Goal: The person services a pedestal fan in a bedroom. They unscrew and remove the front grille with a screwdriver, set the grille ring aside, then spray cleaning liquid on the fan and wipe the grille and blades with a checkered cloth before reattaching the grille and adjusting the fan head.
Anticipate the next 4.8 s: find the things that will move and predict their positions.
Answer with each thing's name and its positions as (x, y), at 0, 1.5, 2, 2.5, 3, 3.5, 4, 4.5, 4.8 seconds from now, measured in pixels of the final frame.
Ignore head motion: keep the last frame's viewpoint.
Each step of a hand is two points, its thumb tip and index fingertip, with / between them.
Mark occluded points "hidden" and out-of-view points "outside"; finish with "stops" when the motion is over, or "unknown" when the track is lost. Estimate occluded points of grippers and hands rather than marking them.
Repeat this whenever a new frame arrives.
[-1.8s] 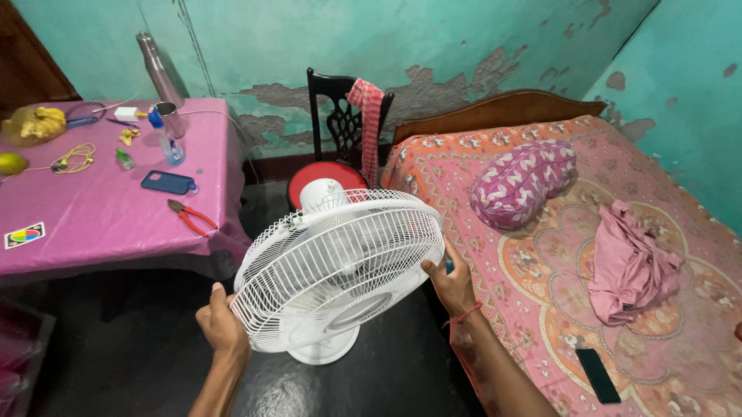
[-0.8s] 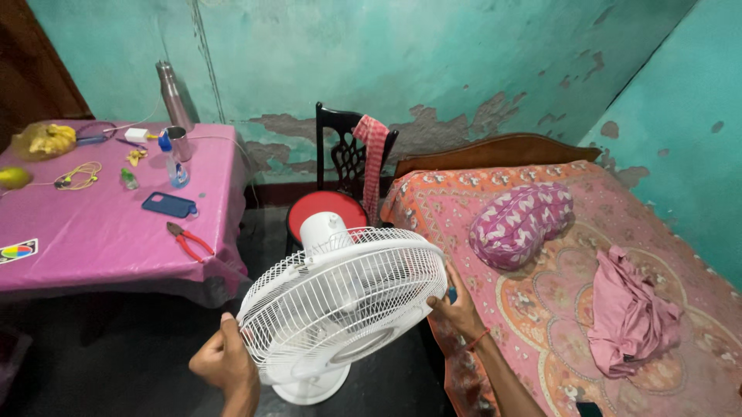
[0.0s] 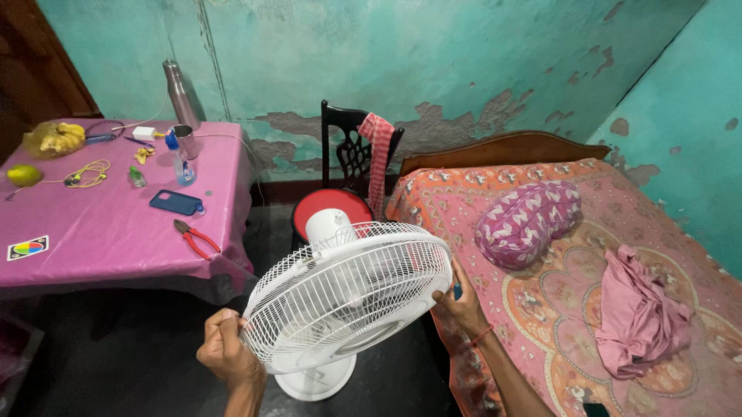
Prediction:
white pedestal fan: (345, 294) (356, 280) (354, 280) (355, 280) (353, 281) (358, 278) (361, 289) (347, 302) (346, 310)
blue-handled screwdriver: (457, 292) (460, 285) (459, 288) (458, 289) (461, 290) (462, 292) (463, 303) (466, 309) (462, 317)
left hand: (230, 313)/(244, 321) (272, 274)/(267, 266) (297, 271)/(293, 255) (275, 260)/(276, 247) (310, 299)/(273, 246) (221, 344)/(257, 333) (281, 349)/(303, 323) (276, 360)/(304, 335) (287, 365)/(306, 342)
right hand: (433, 293)/(452, 257) (435, 286)/(445, 253) (434, 286)/(443, 255) (434, 287)/(445, 255) (435, 287)/(450, 254) (436, 288)/(452, 257) (438, 301)/(452, 272) (439, 322)/(453, 278) (438, 331)/(442, 301)

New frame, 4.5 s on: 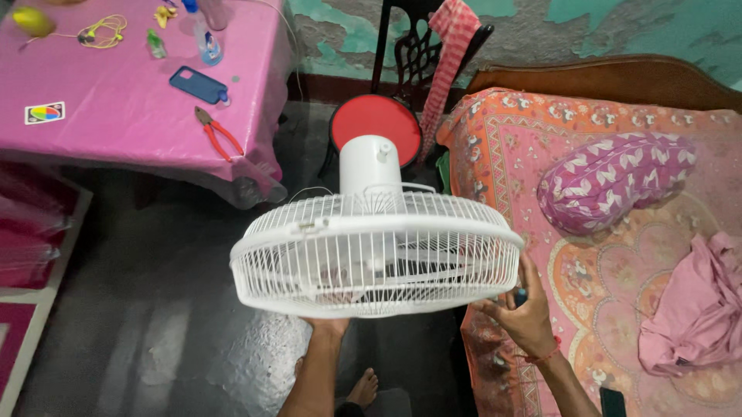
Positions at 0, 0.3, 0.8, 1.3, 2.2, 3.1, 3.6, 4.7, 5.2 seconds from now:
white pedestal fan: (376, 246) (373, 250) (383, 245) (382, 243) (361, 258) (363, 263) (371, 260) stops
blue-handled screwdriver: (519, 297) (508, 297) (510, 286) (596, 264) (340, 342) (352, 333) (362, 330) (369, 325) (370, 325)
left hand: (292, 286)/(325, 264) (304, 288)/(327, 269) (275, 285)/(301, 270) (194, 241)/(213, 218) (280, 283)/(309, 213) (283, 266)/(280, 239) (289, 267)/(280, 250) (294, 265)/(283, 244) (277, 265)/(279, 246)
right hand: (482, 305)/(513, 252) (474, 306)/(488, 270) (473, 299)/(484, 257) (616, 230)/(577, 221) (307, 310)/(383, 301) (315, 301)/(402, 305) (326, 301)/(420, 313) (332, 295)/(424, 306) (334, 294)/(425, 307)

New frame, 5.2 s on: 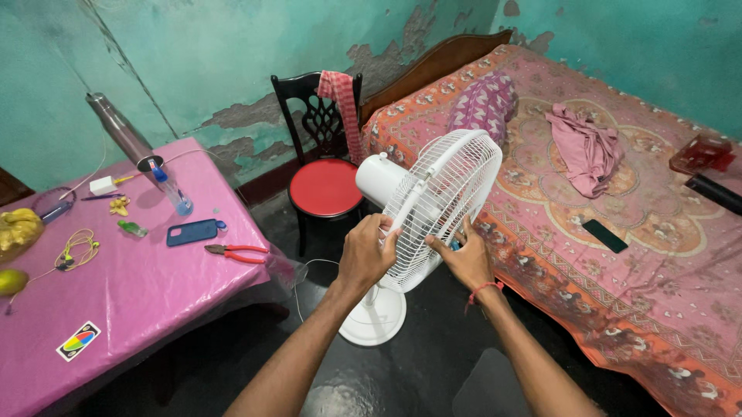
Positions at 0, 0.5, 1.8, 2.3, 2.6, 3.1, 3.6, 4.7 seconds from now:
white pedestal fan: (431, 204) (428, 206) (408, 201) (407, 197) stops
blue-handled screwdriver: (456, 244) (457, 245) (457, 266) (448, 258) (441, 255) (456, 264) (458, 263) (442, 257)
left hand: (398, 231)/(390, 223) (400, 233)/(390, 224) (443, 246)/(448, 166) (448, 247)/(450, 170) (449, 247)/(450, 168) (431, 243)/(452, 174) (437, 248)/(452, 173) (433, 245)/(457, 168)
right hand: (427, 239)/(471, 215) (429, 242)/(473, 219) (451, 277)/(455, 270) (436, 272)/(443, 263) (429, 264)/(443, 257) (449, 271)/(452, 267) (458, 269)/(450, 274) (433, 255)/(446, 261)

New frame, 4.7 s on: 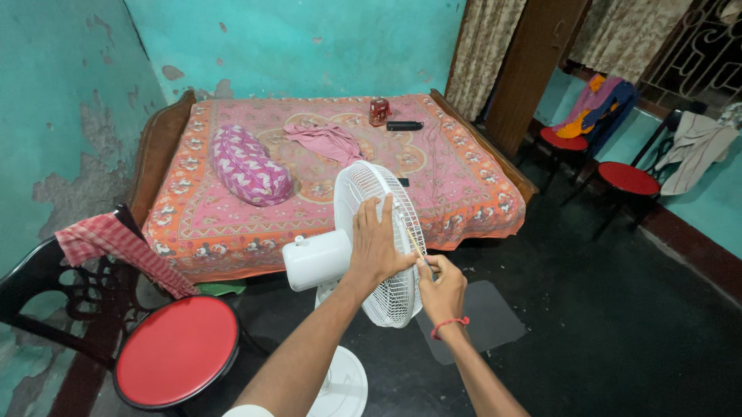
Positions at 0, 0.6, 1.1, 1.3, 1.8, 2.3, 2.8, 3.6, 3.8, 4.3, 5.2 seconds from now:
right hand: (420, 261)/(425, 258) (424, 260)/(428, 255) (422, 256)/(419, 252) (426, 258)/(426, 250) (425, 262)/(426, 256) (431, 262)/(433, 251) (421, 261)/(426, 254) (424, 264)/(428, 254) (429, 259)/(422, 258) (427, 260)/(426, 257) (428, 247)/(416, 259)

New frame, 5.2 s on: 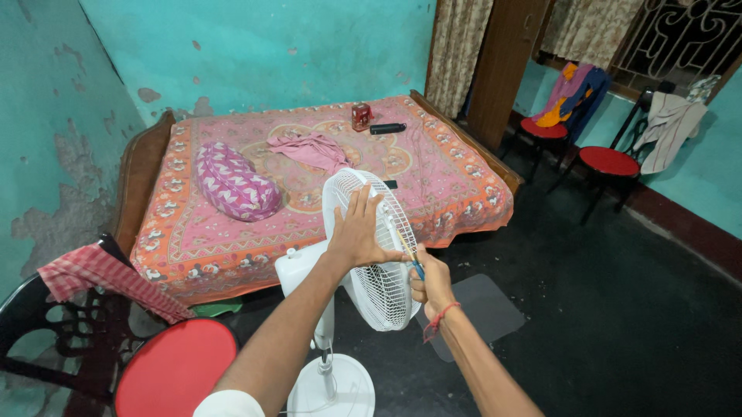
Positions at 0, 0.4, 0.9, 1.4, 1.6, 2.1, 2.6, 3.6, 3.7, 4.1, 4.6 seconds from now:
right hand: (418, 246)/(408, 259) (413, 259)/(417, 259) (416, 256)/(412, 258) (413, 250)/(404, 258) (416, 253)/(408, 259) (409, 258)/(411, 252) (415, 251)/(406, 254) stops

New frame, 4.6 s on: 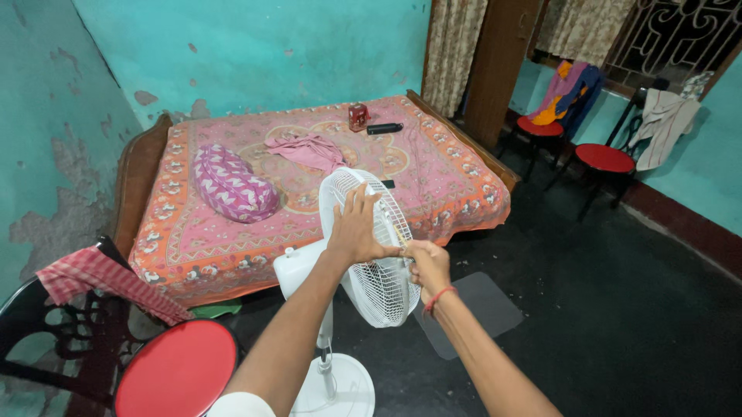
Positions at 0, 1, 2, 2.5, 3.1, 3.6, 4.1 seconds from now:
white pedestal fan: (347, 253) (346, 253) (342, 257) (333, 259) stops
blue-handled screwdriver: (407, 249) (412, 244) (417, 267) (375, 390) outside outside outside
left hand: (400, 255)/(376, 193) (403, 256)/(376, 195) (393, 259)/(370, 199) (333, 370)/(331, 369) outside outside outside
right hand: (410, 249)/(407, 245) (406, 244)/(406, 244) (409, 263)/(398, 266) (363, 376)/(349, 361) (332, 408)/(324, 403) outside outside

